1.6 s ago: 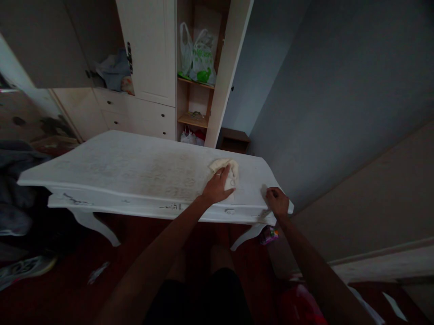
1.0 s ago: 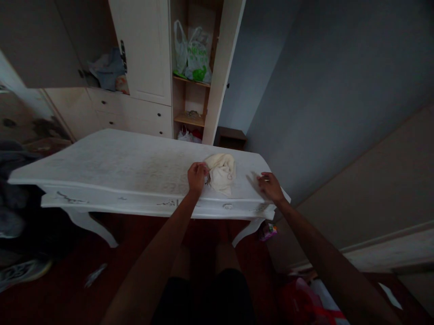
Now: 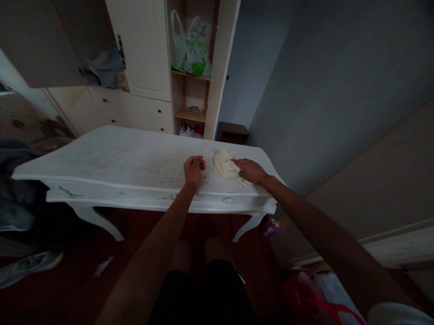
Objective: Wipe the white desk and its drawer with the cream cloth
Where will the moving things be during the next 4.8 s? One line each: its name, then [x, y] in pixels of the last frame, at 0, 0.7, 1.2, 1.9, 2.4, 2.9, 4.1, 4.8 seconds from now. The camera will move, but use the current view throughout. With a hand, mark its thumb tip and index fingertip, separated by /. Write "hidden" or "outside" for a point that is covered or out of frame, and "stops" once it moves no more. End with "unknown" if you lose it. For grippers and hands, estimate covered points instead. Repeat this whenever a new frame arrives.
cream cloth: [227, 166] [240, 167] stops
white desk drawer: [225, 200] [225, 200] [225, 200] [225, 200] [226, 201] [227, 204] [230, 242] [230, 247]
left hand: [200, 158]/[201, 158] [191, 154]/[202, 160] [201, 159]/[201, 161] [211, 194]/[217, 200] [223, 200]/[229, 204] [225, 202]/[228, 205] [236, 276]/[240, 289] [233, 288]/[234, 286]
right hand: [243, 173]/[231, 162] [267, 161]/[262, 161] [266, 166]/[268, 168] [269, 164]/[268, 171] stops

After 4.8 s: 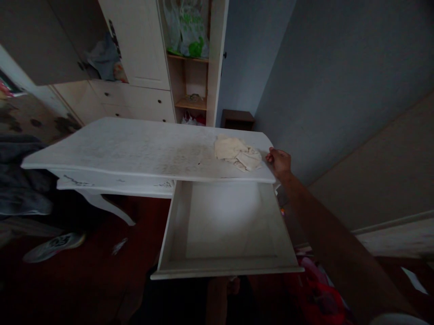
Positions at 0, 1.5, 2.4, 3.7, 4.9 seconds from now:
cream cloth: [237, 153] [221, 152] [250, 202] [196, 201] [226, 240]
right hand: [269, 149]/[269, 155] [221, 156]/[227, 147] [253, 196]/[259, 190] [184, 199]/[187, 186] [224, 254]/[212, 239]

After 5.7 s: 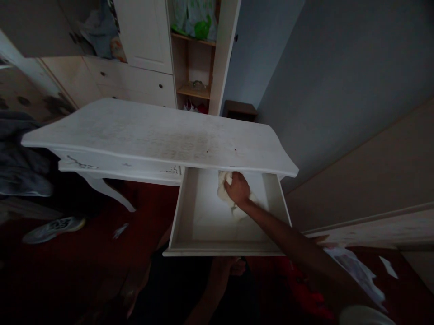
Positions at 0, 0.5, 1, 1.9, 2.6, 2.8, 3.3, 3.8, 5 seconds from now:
cream cloth: [232, 193] [210, 194] [205, 198] hidden [196, 201] [196, 204] [191, 218] hidden [210, 233]
right hand: [227, 181]/[232, 176] [203, 180]/[209, 173] [191, 193]/[190, 183] unknown

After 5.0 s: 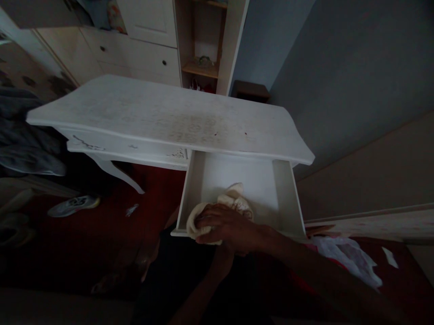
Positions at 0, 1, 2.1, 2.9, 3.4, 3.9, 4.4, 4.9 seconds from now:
cream cloth: [217, 217] [257, 211] [237, 185] [259, 192] [264, 215] [263, 216] [232, 211] [233, 185]
right hand: [207, 242]/[196, 243] [257, 218]/[250, 216] [237, 167]/[237, 160] [265, 174]/[267, 172] [267, 205]/[268, 198] [260, 218]/[263, 198] [237, 213]/[238, 193] [236, 183]/[229, 160]

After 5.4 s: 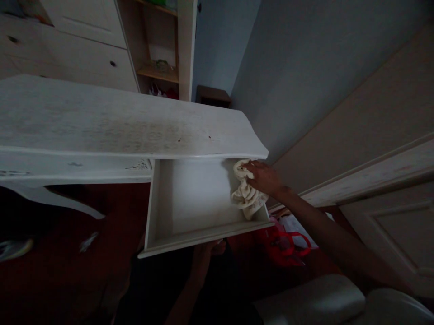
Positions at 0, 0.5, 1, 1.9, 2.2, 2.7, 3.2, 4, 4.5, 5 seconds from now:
cream cloth: [248, 191] [257, 213] [196, 230] [173, 190] [198, 147] [211, 133] [221, 129] hidden hidden [220, 130]
white desk drawer: [203, 204] [201, 203] [208, 201] [212, 203] [214, 201] [211, 201] [210, 201] [208, 196] [208, 186] [205, 172]
left hand: [219, 237]/[221, 239] [218, 238]/[221, 240] [213, 235]/[220, 238] [220, 239]/[222, 239] [220, 238]/[222, 239] [216, 240]/[220, 241] [211, 240]/[218, 237] [211, 225]/[218, 228] [212, 200]/[218, 205] [206, 175]/[211, 181]
right hand: [249, 178]/[243, 166] [263, 212]/[254, 197] [202, 232]/[189, 211] [170, 177]/[156, 165] [204, 121]/[194, 102] [214, 130]/[213, 114] [226, 144]/[233, 122] unknown

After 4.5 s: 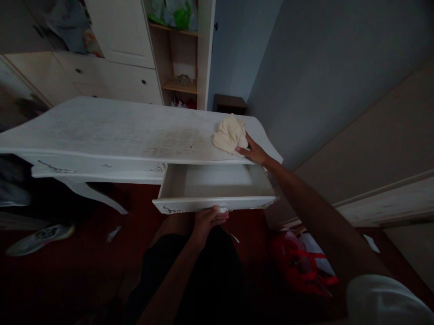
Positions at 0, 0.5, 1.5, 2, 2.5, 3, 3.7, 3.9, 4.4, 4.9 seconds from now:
cream cloth: hidden [230, 136] [230, 136] [227, 137] [223, 144] [248, 188] [210, 183] [194, 185] [181, 185] [218, 187]
white desk drawer: [216, 191] [214, 178] [214, 171] stops
left hand: [218, 206]/[225, 211] [215, 180]/[219, 186] [209, 166]/[209, 173] [153, 127]/[154, 132] [149, 124]/[151, 129] stops

